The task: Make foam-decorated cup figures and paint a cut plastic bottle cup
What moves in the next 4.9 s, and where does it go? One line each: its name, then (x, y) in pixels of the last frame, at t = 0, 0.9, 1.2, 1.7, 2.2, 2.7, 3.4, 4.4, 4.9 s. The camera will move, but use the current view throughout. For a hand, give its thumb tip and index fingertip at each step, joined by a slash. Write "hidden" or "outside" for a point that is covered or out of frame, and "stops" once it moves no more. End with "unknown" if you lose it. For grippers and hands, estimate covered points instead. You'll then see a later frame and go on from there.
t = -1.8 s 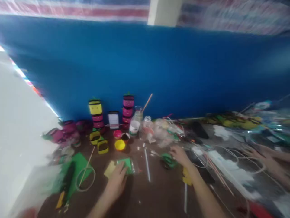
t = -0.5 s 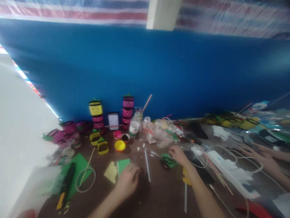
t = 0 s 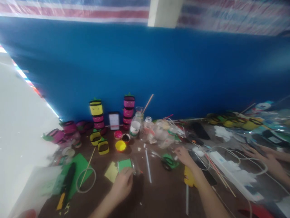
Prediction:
left hand: (130, 175)/(137, 172) (126, 175)/(133, 173) (130, 176)/(136, 173) (127, 177)/(133, 176) (121, 178)/(126, 177) (116, 181)/(120, 180) (118, 174)/(122, 169) (122, 175)/(125, 167) (123, 175)/(124, 164)
right hand: (172, 149)/(172, 147) (172, 150)/(173, 149) (171, 151)/(173, 152) (170, 150)/(170, 148) (172, 152)/(172, 154) (128, 164)/(127, 165) (127, 165)/(125, 165) (127, 165)/(126, 167) (127, 165)/(125, 168)

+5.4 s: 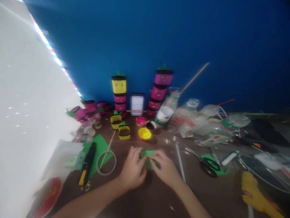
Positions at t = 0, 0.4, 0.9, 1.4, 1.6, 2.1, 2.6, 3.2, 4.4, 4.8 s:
left hand: (143, 166)/(148, 157) (144, 168)/(147, 159) (146, 169)/(147, 159) (148, 171)/(148, 158) (148, 171)/(148, 158) (148, 171)/(148, 158) (148, 171)/(148, 159) (147, 170)/(148, 159) (144, 165)/(148, 156) (140, 161)/(146, 154)

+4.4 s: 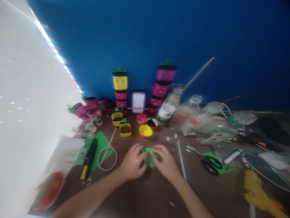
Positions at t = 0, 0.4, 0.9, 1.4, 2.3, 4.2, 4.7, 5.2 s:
yellow hot glue gun: (256, 191) (256, 191) (256, 191) (256, 191) (256, 191) (253, 208) (262, 199) (260, 200)
left hand: (144, 162)/(149, 153) (141, 157)/(147, 151) (141, 157)/(146, 151) (141, 162)/(145, 156) (143, 164)/(146, 158) (143, 165)/(148, 163) outside outside
right hand: (155, 153)/(151, 153) (153, 152)/(152, 154) (151, 154)/(149, 155) (152, 157)/(147, 155) (154, 158)/(148, 153) outside/(266, 211) (242, 196)/(237, 192) unknown

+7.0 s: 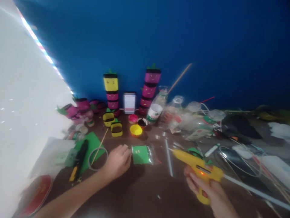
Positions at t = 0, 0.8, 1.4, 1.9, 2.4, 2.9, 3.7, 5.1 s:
yellow hot glue gun: (201, 169) (162, 153) (161, 152) (160, 152) (160, 153) (160, 153) (162, 153) (189, 147)
left hand: (128, 154)/(129, 156) (130, 162)/(131, 163) (129, 161)/(131, 162) (130, 160)/(131, 162) (129, 161)/(131, 161) (130, 160)/(131, 161) (129, 160)/(131, 161) (130, 161)/(132, 163)
right hand: (189, 169)/(186, 171) (156, 156)/(157, 157) (154, 156)/(156, 156) (154, 156)/(156, 156) (154, 157)/(155, 157) (154, 157)/(155, 157) (155, 156)/(157, 156) (176, 146)/(182, 152)

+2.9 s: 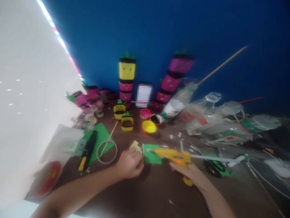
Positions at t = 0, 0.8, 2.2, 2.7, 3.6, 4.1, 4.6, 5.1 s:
yellow hot glue gun: (177, 157) (179, 157) (217, 157) (217, 157) (216, 158) (216, 158) (212, 156) (216, 158)
right hand: (170, 161)/(169, 160) (172, 160)/(172, 159) (199, 153)/(206, 160) (200, 154)/(206, 162) (196, 155)/(201, 159) (200, 156)/(202, 159) (197, 156)/(200, 157) (199, 156)/(202, 162)

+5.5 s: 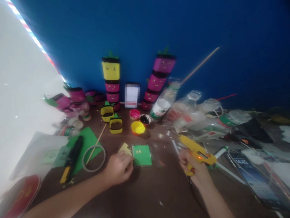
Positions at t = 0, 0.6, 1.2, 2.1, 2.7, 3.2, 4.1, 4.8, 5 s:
yellow hot glue gun: (198, 153) (199, 153) (206, 155) (201, 151) (201, 151) (197, 149) (198, 149) (194, 148) (193, 147)
left hand: (129, 162)/(133, 162) (128, 161)/(133, 159) (128, 152)/(132, 148) (132, 152)/(137, 149) (130, 153)/(135, 152) stops
right hand: (185, 153)/(188, 155) (189, 156)/(188, 153) (203, 160)/(196, 158) (189, 155)/(190, 154) (187, 151)/(189, 150) (185, 149)/(187, 148) (185, 148)/(187, 149) (182, 149)/(183, 148) (180, 148)/(182, 146)

